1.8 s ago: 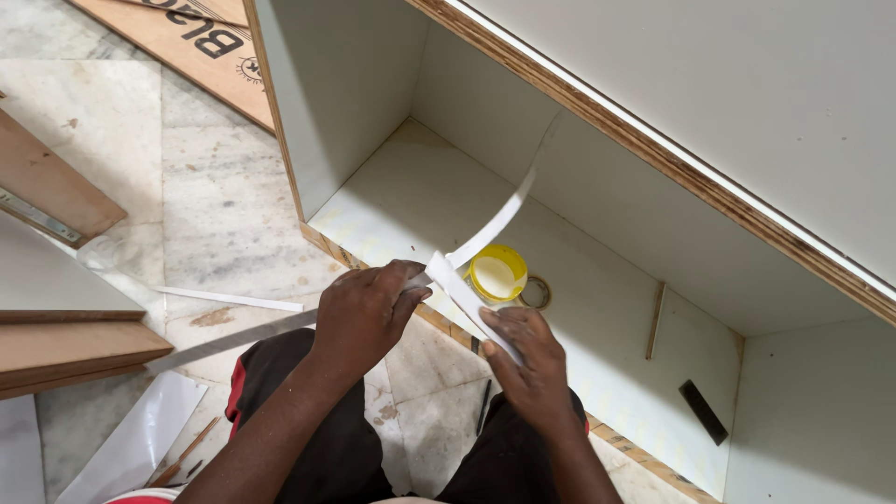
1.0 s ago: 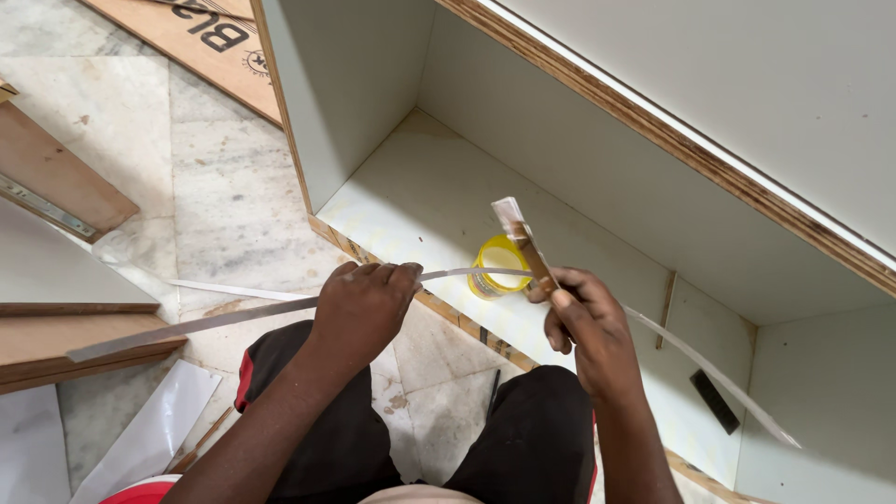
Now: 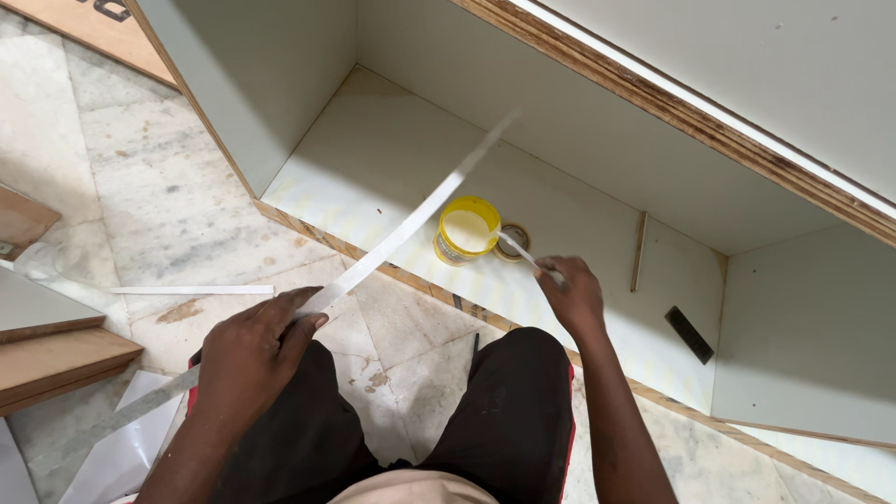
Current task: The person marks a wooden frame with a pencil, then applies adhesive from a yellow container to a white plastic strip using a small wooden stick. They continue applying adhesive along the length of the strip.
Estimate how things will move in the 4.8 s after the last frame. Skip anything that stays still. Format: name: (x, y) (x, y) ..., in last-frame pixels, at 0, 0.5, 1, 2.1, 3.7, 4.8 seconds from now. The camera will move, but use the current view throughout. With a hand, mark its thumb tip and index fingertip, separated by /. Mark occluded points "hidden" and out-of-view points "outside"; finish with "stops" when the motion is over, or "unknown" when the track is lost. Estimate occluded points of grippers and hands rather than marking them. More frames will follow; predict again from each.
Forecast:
long white plastic strip: (322, 300) (324, 326) (330, 314) (395, 270) outside (187, 41)
small flat wooden spreader stick: (526, 256) (470, 238) (479, 227) (432, 280) (391, 303) (373, 214)
left hand: (320, 321)/(311, 295) (318, 354)/(304, 324) (331, 338)/(317, 311) (398, 297)/(378, 266) outside (201, 82)/(221, 29)
right hand: (537, 271)/(539, 259) (483, 234)/(482, 236) (491, 221)/(484, 224) (427, 328)/(430, 298) (434, 325)/(410, 298) (323, 268)/(311, 248)

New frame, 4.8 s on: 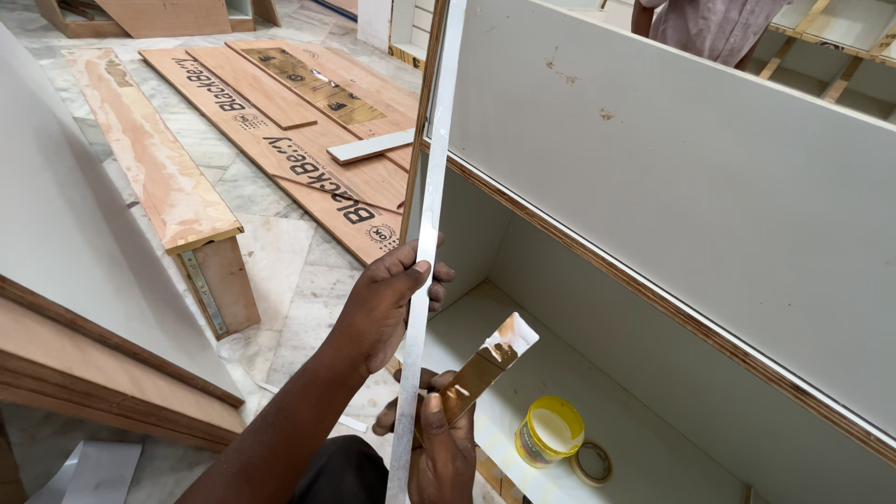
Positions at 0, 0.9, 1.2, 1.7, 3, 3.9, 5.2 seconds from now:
long white plastic strip: (427, 245) (443, 273) (409, 318) (331, 329) (199, 365) (232, 335) (244, 335)
small flat wooden spreader stick: (483, 370) (525, 336) (538, 320) (503, 353) (546, 396) (508, 388) (442, 366)
yellow adhesive container: (550, 431) (550, 431) (550, 431) (550, 431) (550, 431) (442, 356) (400, 348)
left hand: (426, 265)/(442, 243) (414, 323)/(440, 290) (393, 327)/(419, 288) (315, 351)/(329, 307) (186, 381)/(192, 356) (251, 382)/(257, 359) (279, 383)/(284, 357)
right hand: (437, 396)/(431, 380) (501, 371)/(486, 355) (531, 358)/(521, 333) (511, 383)/(488, 362) (552, 399)/(559, 394) (510, 397)/(508, 389) (454, 359)/(458, 364)

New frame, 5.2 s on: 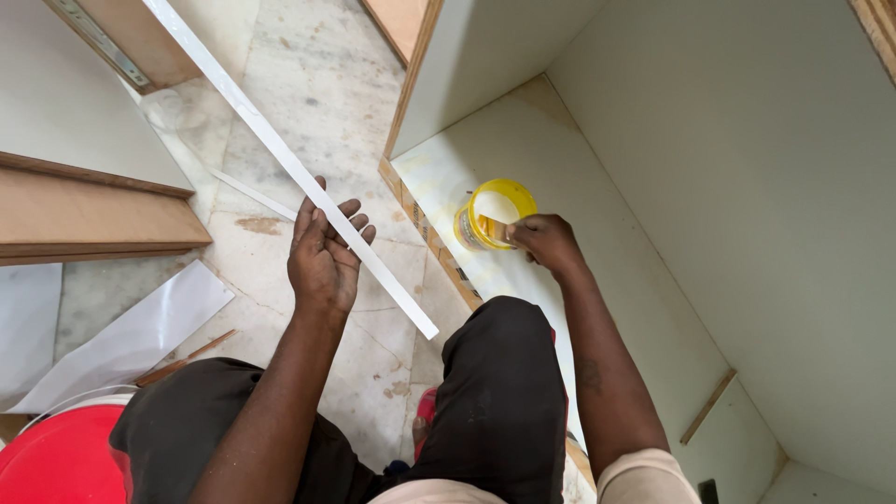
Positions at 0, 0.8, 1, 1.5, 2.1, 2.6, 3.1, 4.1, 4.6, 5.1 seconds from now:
long white plastic strip: (273, 143) (295, 154) (302, 149) (306, 153) (308, 146) (301, 138) (301, 140) (299, 137) (293, 141) (278, 124)
small flat wooden spreader stick: (500, 231) (348, 118) (338, 126) (351, 146) (345, 95) (322, 112) (373, 154) (328, 131) (345, 164) (353, 135)
left hand: (313, 213)/(321, 182) (321, 223)/(314, 187) (323, 217)/(322, 182) (325, 217)/(324, 182) (332, 218)/(330, 183) (332, 215)/(330, 181) (329, 214)/(326, 182) (329, 211)/(325, 178) (321, 209)/(319, 180) (313, 211)/(324, 192)
right hand: (516, 227)/(518, 233) (385, 147)/(371, 131) (367, 147)/(351, 125) (389, 162)/(364, 142) (381, 109)/(364, 93) (358, 125)/(343, 113) (412, 158)/(392, 147) (369, 141)/(351, 129) (379, 184)/(359, 161) (395, 144)/(378, 133)

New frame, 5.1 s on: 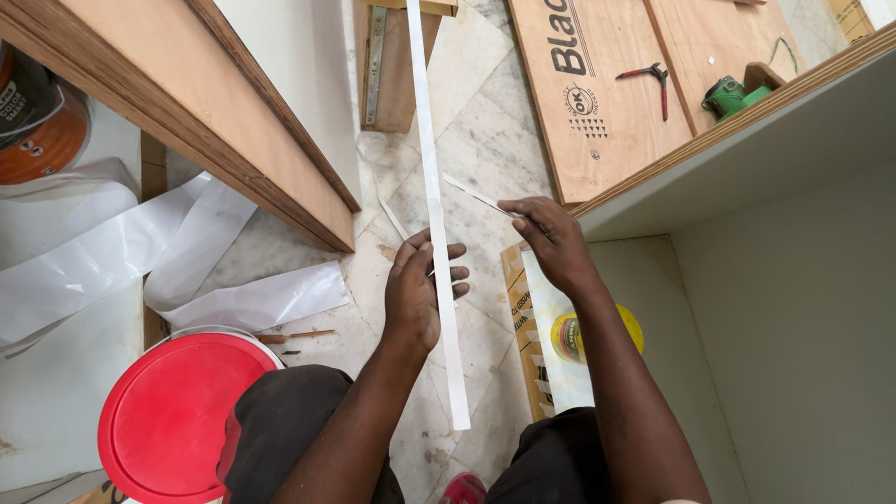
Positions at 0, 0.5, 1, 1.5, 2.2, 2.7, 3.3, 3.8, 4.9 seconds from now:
long white plastic strip: (430, 168) (431, 164) (433, 159) (436, 163) (348, 192) (374, 290) (456, 162) (466, 171) (469, 155)
small flat wooden spreader stick: (483, 199) (446, 184) (457, 191) (496, 198) (411, 165) (442, 189) (478, 216) (513, 212) (520, 203)
left hand: (425, 244)/(436, 232) (427, 255)/(435, 226) (427, 246)/(440, 233) (429, 258)/(445, 229) (332, 229)/(353, 224) (387, 258)/(407, 253) (451, 264)/(455, 234) (460, 284)/(470, 248) (465, 280)/(477, 255)
right hand: (514, 220)/(503, 205) (485, 199)/(474, 187) (481, 217)/(472, 199) (531, 223)/(519, 207) (420, 185)/(414, 157) unknown

